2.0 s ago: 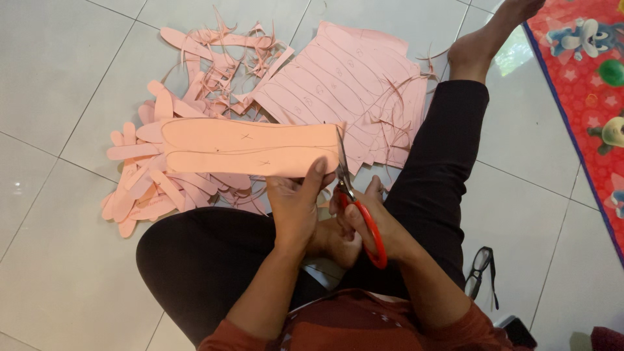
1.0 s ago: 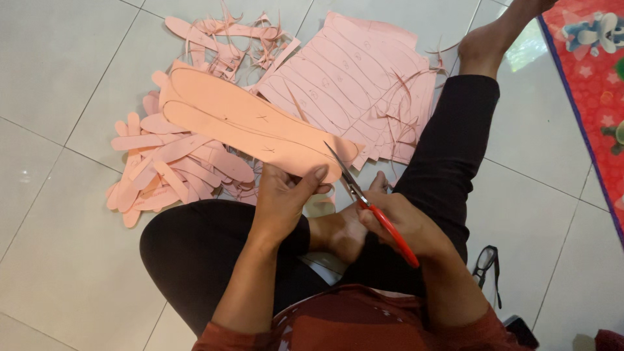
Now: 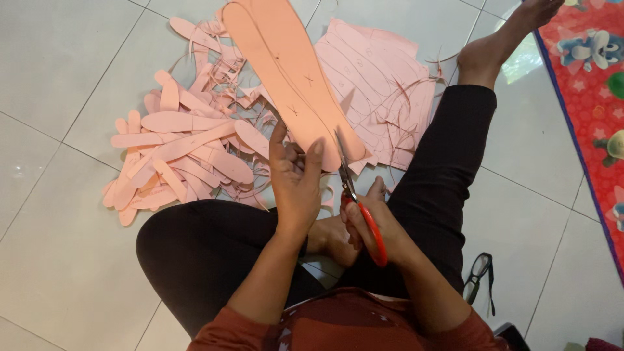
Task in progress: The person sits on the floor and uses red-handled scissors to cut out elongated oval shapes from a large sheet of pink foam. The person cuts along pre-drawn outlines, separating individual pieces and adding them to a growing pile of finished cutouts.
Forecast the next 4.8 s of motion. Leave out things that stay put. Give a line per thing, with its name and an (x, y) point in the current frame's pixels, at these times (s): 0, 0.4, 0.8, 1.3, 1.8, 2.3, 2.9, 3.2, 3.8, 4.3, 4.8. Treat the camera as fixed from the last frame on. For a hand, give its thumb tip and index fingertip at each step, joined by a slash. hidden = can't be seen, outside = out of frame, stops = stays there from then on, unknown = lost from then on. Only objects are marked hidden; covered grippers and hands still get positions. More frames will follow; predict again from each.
red-handled scissors: (354, 198) (358, 200) (360, 203) (370, 211) (362, 200) (363, 203) (365, 209) (364, 208) stops
pink foam piece with two oval outlines: (294, 83) (302, 88) (301, 90) (263, 86) (284, 89) (286, 89) (274, 87) (296, 95) (297, 101) (322, 105) (319, 105)
left hand: (319, 144)/(291, 117) (324, 153)/(294, 123) (323, 152)/(293, 122) (294, 141)/(268, 123) (306, 150)/(280, 128) (305, 148)/(290, 139) (298, 149)/(283, 129) (313, 157)/(304, 142) (316, 163)/(300, 142) (333, 169)/(321, 147) (333, 169)/(322, 148)
right hand: (350, 203)/(347, 223) (353, 201)/(349, 222) (354, 205)/(360, 228) (361, 230)/(366, 210) (356, 216)/(372, 191) (353, 217)/(378, 209) (363, 222)/(370, 231) (364, 216)/(360, 231) (361, 215)/(345, 226) (359, 205)/(352, 216) (358, 204)/(357, 226)

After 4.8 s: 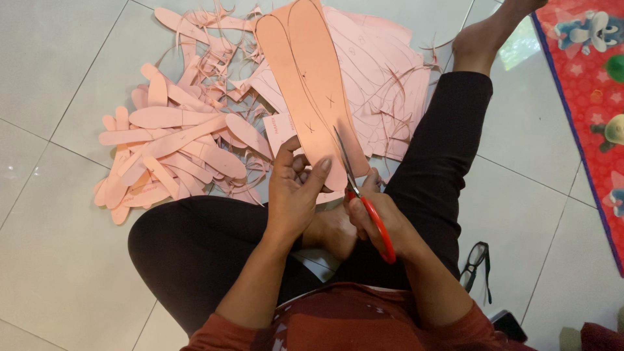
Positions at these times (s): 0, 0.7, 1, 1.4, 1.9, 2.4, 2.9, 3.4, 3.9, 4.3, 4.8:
pink foam piece with two oval outlines: (311, 97) (307, 97) (299, 103) (321, 115) (326, 115) (322, 116) (342, 136) (337, 133) (338, 149) stops
left hand: (327, 162)/(315, 140) (324, 161)/(312, 140) (308, 147)/(301, 132) (323, 159)/(312, 134) (326, 160)/(310, 132) (319, 154)/(302, 128) (330, 164)/(317, 136) (328, 162)/(316, 136) (328, 160)/(308, 123) (334, 168)/(316, 130) (331, 164)/(308, 125)
right hand: (353, 197)/(353, 219) (357, 197)/(363, 214) (357, 208)/(354, 219) (361, 204)/(346, 217) (356, 199)/(353, 222) (351, 201)/(359, 219) (353, 206)/(351, 202) (356, 204)/(353, 204) (356, 210)/(349, 203) (355, 211)/(348, 204) (347, 212)/(344, 200)

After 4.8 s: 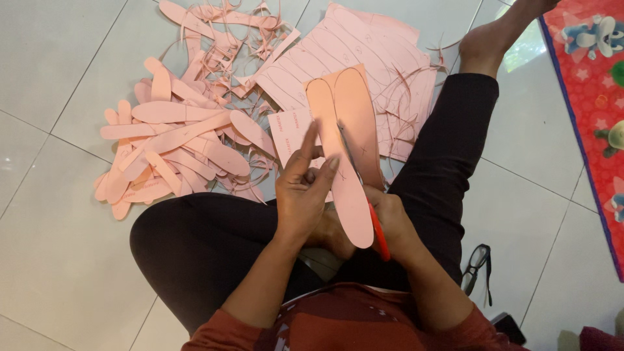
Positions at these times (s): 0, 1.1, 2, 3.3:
red-handled scissors: (367, 197) (362, 182) (364, 190) (372, 189)
pink foam piece with two oval outlines: (346, 152) (354, 174) (359, 191) (361, 209)
left hand: (335, 164)/(313, 124) (340, 165)/(327, 137) (349, 172)/(332, 135) (351, 178)/(346, 149)
right hand: (350, 212)/(347, 200) (350, 214)/(349, 196) (351, 212)/(350, 206) (366, 194)/(357, 203)

